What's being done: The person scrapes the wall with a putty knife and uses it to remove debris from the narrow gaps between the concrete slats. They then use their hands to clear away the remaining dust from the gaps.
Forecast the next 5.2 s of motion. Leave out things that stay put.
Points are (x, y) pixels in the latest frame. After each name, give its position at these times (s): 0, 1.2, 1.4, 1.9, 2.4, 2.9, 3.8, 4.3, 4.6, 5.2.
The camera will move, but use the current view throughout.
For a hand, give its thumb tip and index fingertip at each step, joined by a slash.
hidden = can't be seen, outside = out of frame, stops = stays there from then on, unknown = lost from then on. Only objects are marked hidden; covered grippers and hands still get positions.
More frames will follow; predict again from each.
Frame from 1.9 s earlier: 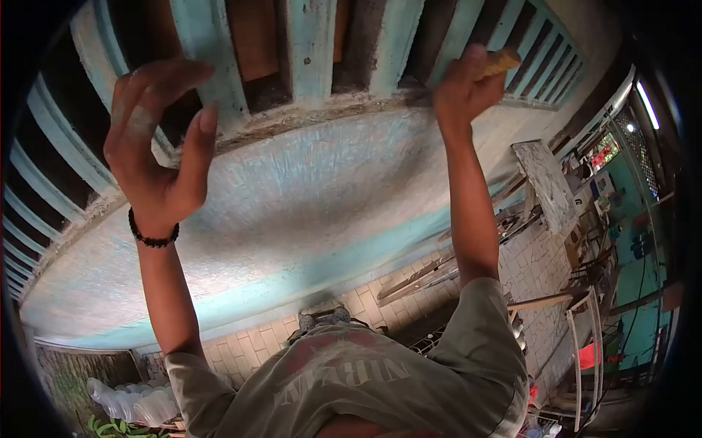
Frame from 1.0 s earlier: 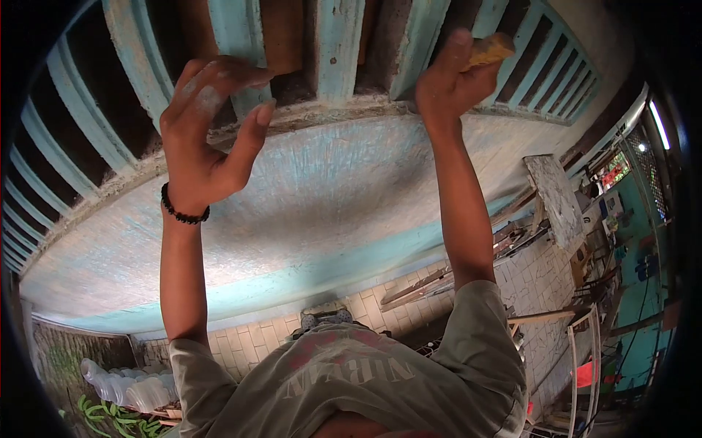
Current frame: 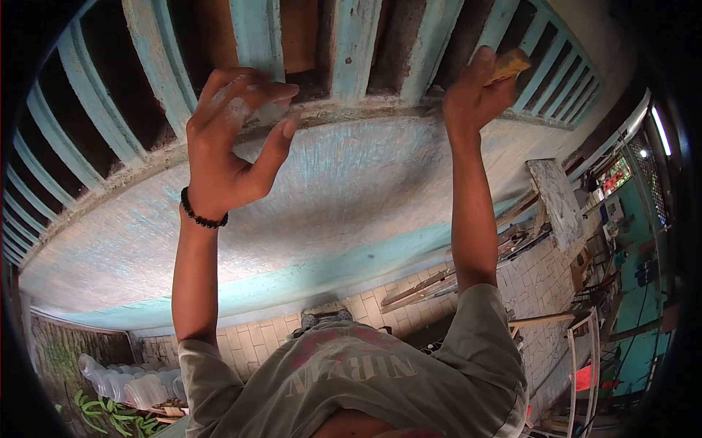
putty knife with yellow handle: (500, 70) (469, 53) (473, 60) (488, 66) (443, 65) (441, 49) (382, 42) (370, 48) (355, 48) (356, 42)
left hand: (287, 119)/(292, 93) (284, 132)/(292, 106) (287, 138)/(291, 116) (282, 144)/(286, 121) (299, 143)/(305, 124) (288, 150)/(293, 127) (276, 145)/(278, 122) (263, 142)/(266, 119) (242, 141)/(244, 120) (227, 150)/(225, 126)
right hand: (481, 50)/(478, 63) (445, 30)/(448, 45) (439, 37)/(443, 54) (464, 40)/(461, 57) (424, 37)/(430, 55) (405, 27)/(419, 38) (352, 22)/(368, 37) (329, 29)/(352, 37) (314, 25)/(340, 33) (309, 25)/(331, 34)

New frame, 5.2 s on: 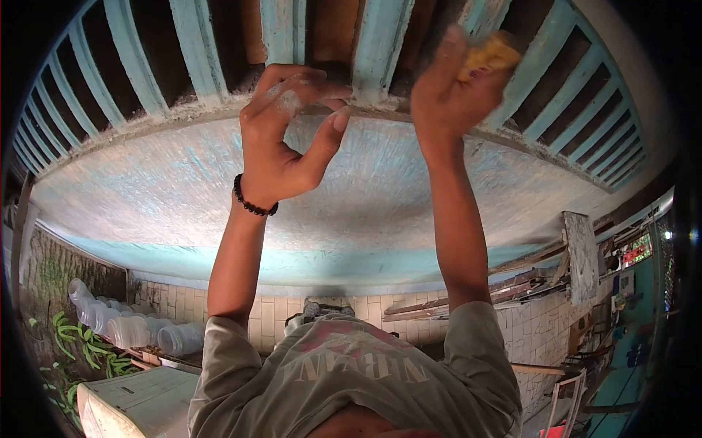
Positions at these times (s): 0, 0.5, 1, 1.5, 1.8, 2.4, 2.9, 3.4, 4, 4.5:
putty knife with yellow handle: (480, 64) (448, 61) (443, 52) (406, 43) (391, 36) (393, 38) (377, 38) (355, 30) (320, 31) (326, 30)
left hand: (338, 115)/(343, 92) (335, 110)/(338, 88) (312, 112)/(318, 94) (298, 122)/(304, 104) (291, 127)/(290, 109) (280, 130)/(276, 101) (290, 138)/(266, 125) (278, 142)/(257, 138) (244, 135)/(227, 128) (247, 141)/(228, 137)
right hand: (447, 33)/(459, 48) (409, 33)/(430, 48) (390, 25)/(420, 29) (360, 21)/(391, 21) (347, 12)/(382, 10) (327, 16)/(371, 13) (325, 19)/(365, 9) (321, 20)/(364, 11) (270, 23)/(311, 7) (261, 19)/(317, 3)

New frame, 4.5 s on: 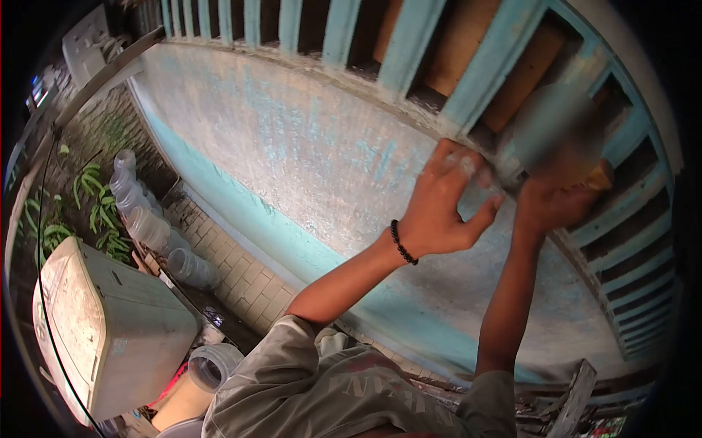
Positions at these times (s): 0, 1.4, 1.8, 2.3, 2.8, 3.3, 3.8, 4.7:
putty knife with yellow handle: (586, 178) (586, 181) (597, 185) (572, 168) (553, 155) (566, 147) (532, 132) (530, 130)
left hand: (488, 197)/(483, 185) (490, 176)/(481, 169) (487, 176)/(478, 170) (484, 180)/(478, 176) (472, 177)/(461, 187) (477, 183)/(456, 194) (460, 170)/(433, 151) (459, 172)/(438, 162)
right hand: (565, 138)/(585, 150) (572, 145)/(574, 160) (580, 165)/(582, 170) (548, 148)/(565, 151) (527, 135)/(551, 142) (537, 113)/(561, 122) (506, 120)/(534, 117) (511, 118)/(536, 118)

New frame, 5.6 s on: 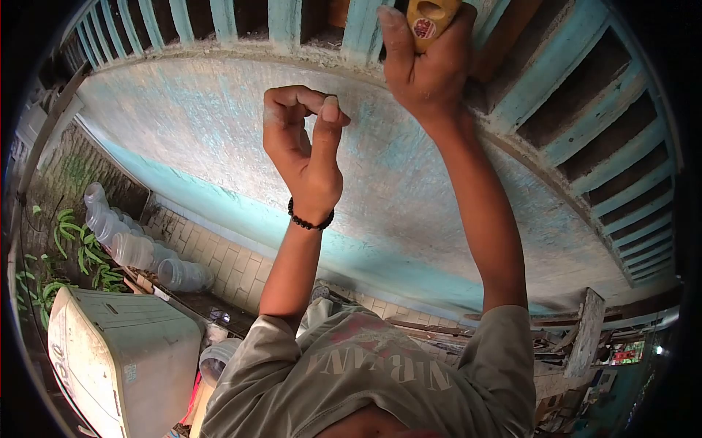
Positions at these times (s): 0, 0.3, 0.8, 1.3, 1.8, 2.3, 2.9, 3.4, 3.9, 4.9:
putty knife with yellow handle: (428, 22) (487, 52) (438, 26) (416, 24) (397, 4) outside outside (343, 3) (361, 0) outside
left hand: (334, 102)/(316, 103) (321, 105)/(307, 104) (326, 103)/(317, 104) (324, 102)/(321, 101) (309, 110)/(300, 108) (294, 119)/(289, 118) (277, 130)/(275, 128) (288, 130)/(285, 128) (304, 127)/(300, 125) (309, 129)/(307, 130)
right hand: (385, 17)/(420, 6) (509, 34)/(500, 31) (413, 28)/outside (392, 34)/(414, 2) (363, 18)/outside (316, 6)/outside outside (316, 5)/outside (338, 11)/outside (343, 20)/outside

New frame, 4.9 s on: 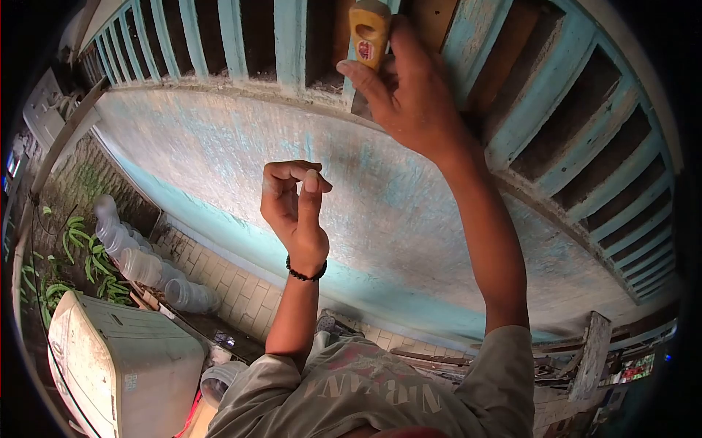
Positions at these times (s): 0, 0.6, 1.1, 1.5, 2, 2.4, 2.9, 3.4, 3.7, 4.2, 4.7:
putty knife with yellow handle: (366, 50) (354, 57) (361, 63) (370, 55) (380, 60) (345, 49) (331, 56) (336, 62) (325, 45) (308, 50) (293, 55)
left hand: (310, 174)/(309, 173) (299, 176)/(314, 173) (271, 178)/(331, 187) (308, 161)/(342, 171) (293, 166)/(312, 164) (297, 166)/(310, 153) (265, 182)/(280, 168) (271, 184)/(288, 172) (278, 182)/(295, 172) (261, 193)/(281, 185) (253, 197)/(274, 191)
right hand: (338, 72)/(360, 41) (331, 82)/(351, 44) (335, 87)/(355, 54) (343, 85)/(363, 56) (352, 70)/(366, 42) (336, 64)/(353, 36) (314, 62)/(333, 32) (317, 65)/(331, 32) (310, 59)/(325, 28) (280, 65)/(297, 39) (272, 58)/(290, 35)

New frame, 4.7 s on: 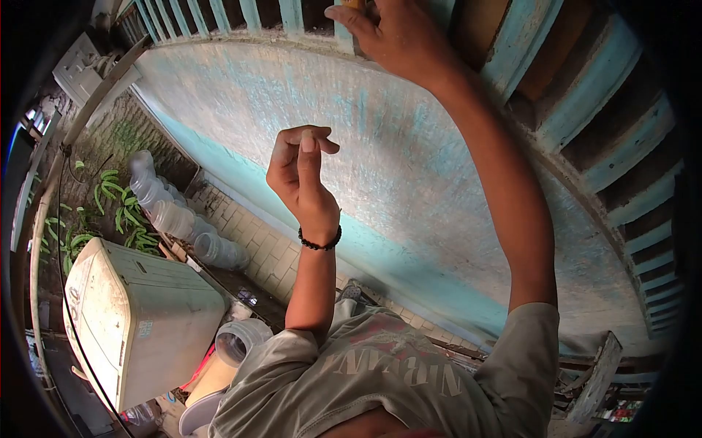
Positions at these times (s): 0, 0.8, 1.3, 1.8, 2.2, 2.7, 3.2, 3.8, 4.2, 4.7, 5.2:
putty knife with yellow handle: (355, 7) (323, 2) (321, 1) outside (298, 2) outside outside (358, 15) (473, 37) (631, 260) (624, 243)
left hand: (304, 138)/(326, 135) (289, 134)/(309, 129) (293, 128)/(312, 130) (290, 131)/(310, 130) (284, 137)/(304, 136) (286, 136)/(309, 135) (300, 133)/(323, 134) (304, 132)/(316, 122) (321, 130)/(330, 123) (379, 137)/(387, 136) (400, 136)/(405, 137)
right hand: (334, 6)/outside (315, 10)/outside (310, 10)/outside (304, 4)/outside (286, 7)/outside (297, 5)/outside (312, 10)/outside (333, 5)/outside (464, 23)/(470, 22) (653, 266)/(653, 261) (640, 245)/(643, 241)

